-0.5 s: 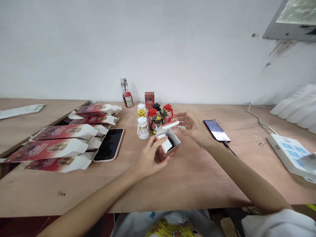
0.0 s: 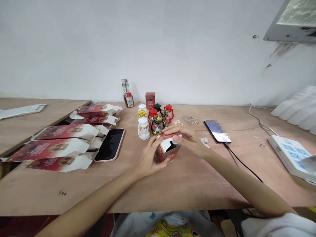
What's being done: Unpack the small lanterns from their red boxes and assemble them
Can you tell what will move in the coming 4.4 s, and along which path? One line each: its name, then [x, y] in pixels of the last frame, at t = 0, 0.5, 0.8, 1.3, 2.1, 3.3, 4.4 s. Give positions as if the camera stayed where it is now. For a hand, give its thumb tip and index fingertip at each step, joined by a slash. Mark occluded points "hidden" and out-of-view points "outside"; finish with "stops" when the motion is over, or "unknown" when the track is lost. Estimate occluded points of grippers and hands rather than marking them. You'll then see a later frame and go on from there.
red lantern box: [167, 149] [169, 146] [179, 84] [161, 100] stops
white mini lantern: [144, 128] [144, 128] [144, 128] [144, 128] [142, 129] [189, 132] [198, 134]
left hand: [168, 158]/[165, 137] [172, 160]/[161, 132] [171, 162]/[170, 146] [172, 162]/[170, 145] [171, 161]/[170, 146] [177, 129]/[177, 129] [195, 131]/[194, 131]
right hand: [175, 137]/[166, 135] [173, 155]/[165, 135] [178, 95]/[184, 70] [160, 102]/[161, 92] [142, 129]/[137, 127] [184, 138]/[188, 128] [186, 137]/[195, 122]

